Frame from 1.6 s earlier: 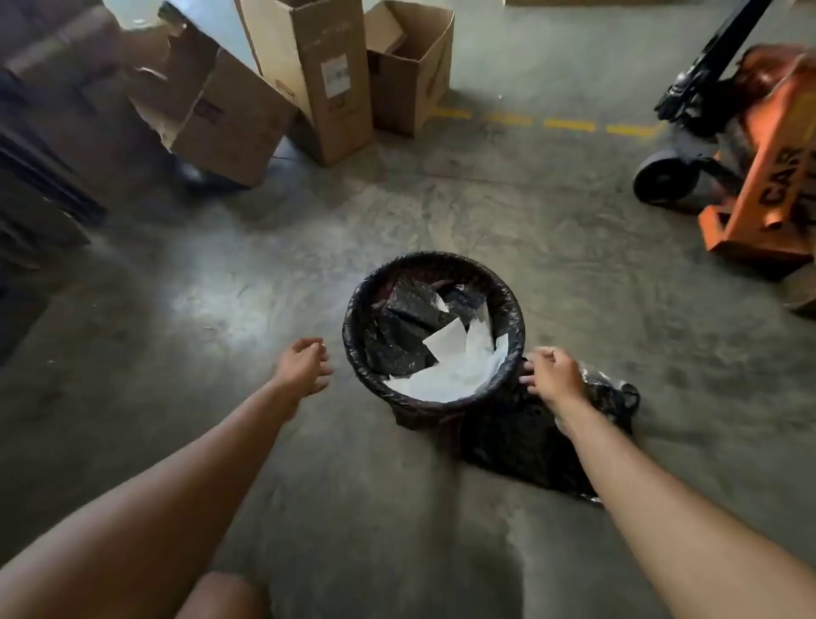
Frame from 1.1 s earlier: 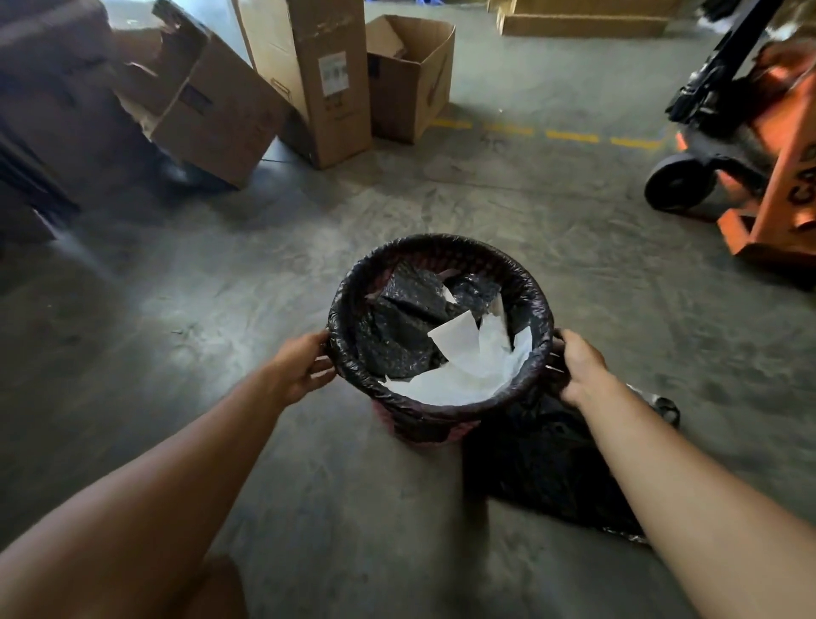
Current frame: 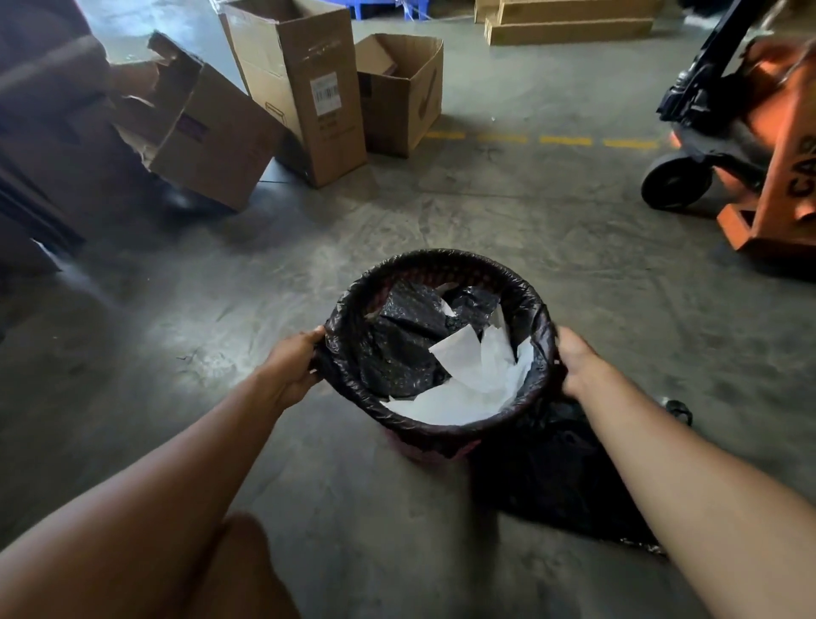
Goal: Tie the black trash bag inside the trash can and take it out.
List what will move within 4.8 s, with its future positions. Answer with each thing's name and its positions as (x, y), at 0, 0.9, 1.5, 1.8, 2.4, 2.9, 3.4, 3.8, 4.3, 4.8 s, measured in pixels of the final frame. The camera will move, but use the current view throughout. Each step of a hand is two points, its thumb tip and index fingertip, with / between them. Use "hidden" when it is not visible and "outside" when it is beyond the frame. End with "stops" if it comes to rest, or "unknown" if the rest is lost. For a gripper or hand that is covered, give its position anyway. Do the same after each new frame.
pink perforated trash can: (436, 389) (447, 368) stops
black trash bag filled with paper: (439, 351) (438, 351) (444, 342) (446, 357) (450, 353) (448, 360) (442, 361) stops
left hand: (326, 332)/(338, 336) (360, 270)/(367, 266) (335, 261)/(349, 265) (326, 311)/(322, 336) (437, 287)/(439, 246) (453, 264)/(472, 307) (433, 270)/(456, 305) (454, 279)/(448, 313) (451, 331)/(444, 321) (392, 341)/(374, 342)
right hand: (532, 327)/(523, 345) (539, 318)/(543, 327) (552, 298)/(560, 314) (563, 389)/(576, 395) (500, 268)/(501, 288) (485, 275)/(462, 253) (469, 302)/(476, 304) (464, 339)/(462, 342) (471, 295)/(446, 296) (505, 341)/(506, 338)

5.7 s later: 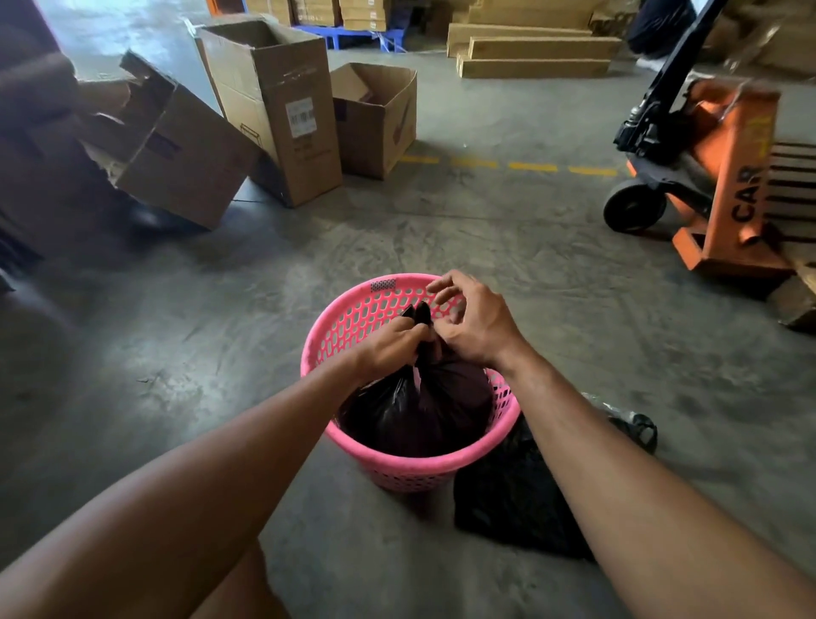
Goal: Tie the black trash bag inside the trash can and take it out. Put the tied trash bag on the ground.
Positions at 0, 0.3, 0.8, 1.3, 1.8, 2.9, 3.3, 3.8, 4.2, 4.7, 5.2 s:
black trash bag filled with paper: (417, 393) (416, 389) (405, 392) (407, 391) (418, 390) (90, 116) outside outside outside outside outside
left hand: (432, 332)/(430, 353) (415, 329)/(429, 346) (426, 354)/(424, 326) (396, 336)/(410, 331) (406, 377)/(414, 355) (197, 46)/(200, 23) outside outside outside outside outside
right hand: (443, 324)/(430, 299) (449, 331)/(448, 329) (415, 368)/(421, 367) (443, 356)/(443, 354) (494, 363)/(517, 333) (343, 189)/(387, 135) outside/(42, 244) outside outside outside outside

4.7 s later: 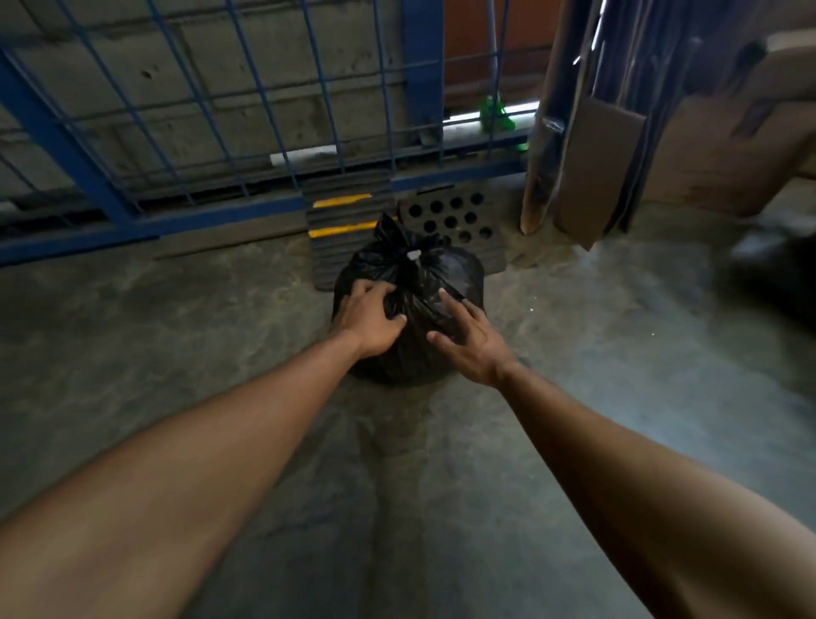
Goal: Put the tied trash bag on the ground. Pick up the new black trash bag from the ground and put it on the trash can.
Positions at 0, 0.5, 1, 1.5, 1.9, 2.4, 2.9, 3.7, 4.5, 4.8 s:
black trash bag filled with paper: (408, 304) (391, 358) hidden hidden hidden hidden hidden hidden hidden hidden
left hand: (406, 315)/(392, 287) (673, 476)/(678, 439) unknown
right hand: (429, 332)/(444, 290) outside/(802, 481) unknown

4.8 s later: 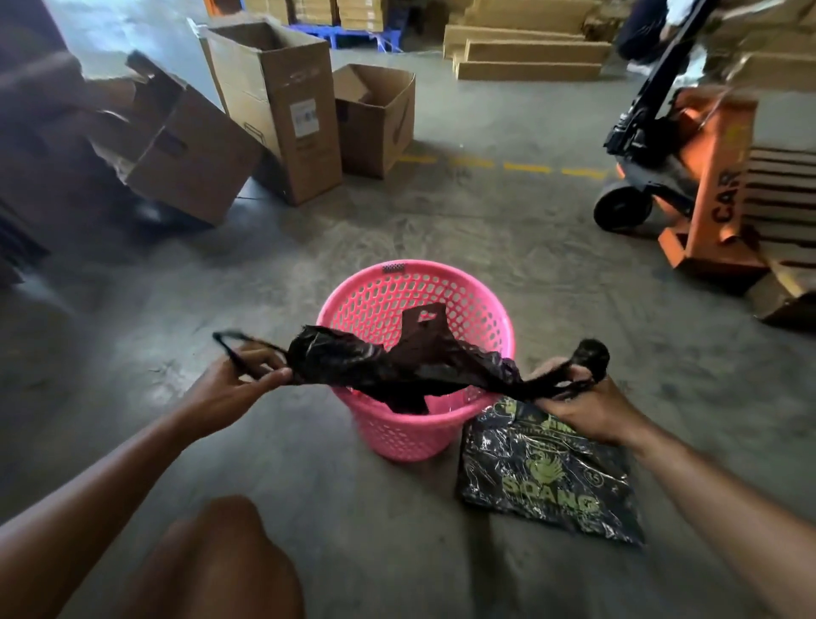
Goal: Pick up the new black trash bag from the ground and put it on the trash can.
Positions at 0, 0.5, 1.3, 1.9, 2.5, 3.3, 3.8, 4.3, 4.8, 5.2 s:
pink perforated trash can: (414, 357) (414, 357) (414, 357) (414, 357) (414, 357) (414, 357) (414, 357) (415, 392) (400, 375) (398, 374)
empty black trash bag: (408, 364) (405, 387) (409, 369) (403, 347) (409, 384) (410, 370) (408, 375) (413, 388) (400, 366) (398, 367)
left hand: (291, 373)/(288, 376) (177, 376)/(202, 359) (251, 353)/(281, 358) (251, 399)/(244, 295) (289, 437)/(284, 337) (358, 312)/(360, 299) (352, 282)/(346, 281) (363, 275)/(353, 290) (317, 316)/(335, 328) (288, 318)/(293, 322)
right hand: (525, 405)/(536, 396) (567, 345)/(569, 366) (540, 371)/(528, 375) (536, 404)/(553, 311) (523, 422)/(542, 349) (476, 316)/(473, 312) (467, 292)/(479, 303) (464, 278)/(480, 293) (479, 318)/(475, 316) (493, 320)/(483, 326)

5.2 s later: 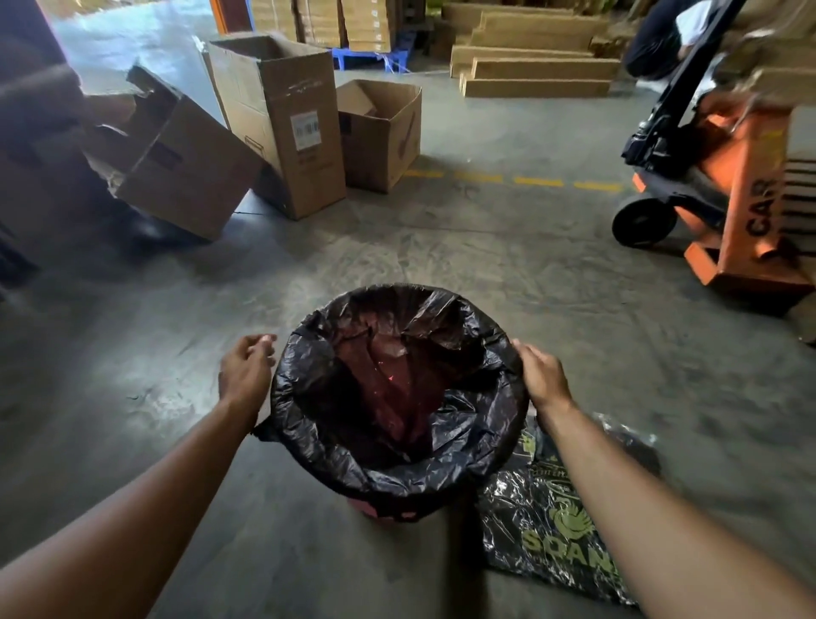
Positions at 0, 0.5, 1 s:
pink perforated trash can: (399, 406) (412, 396) (413, 392)
empty black trash bag: (399, 396) (411, 384) (412, 383)
left hand: (271, 339)/(278, 344) (325, 350)/(315, 328) (323, 351)/(314, 326)
right hand: (511, 342)/(498, 348) (498, 361)/(501, 353) (507, 366)/(505, 357)

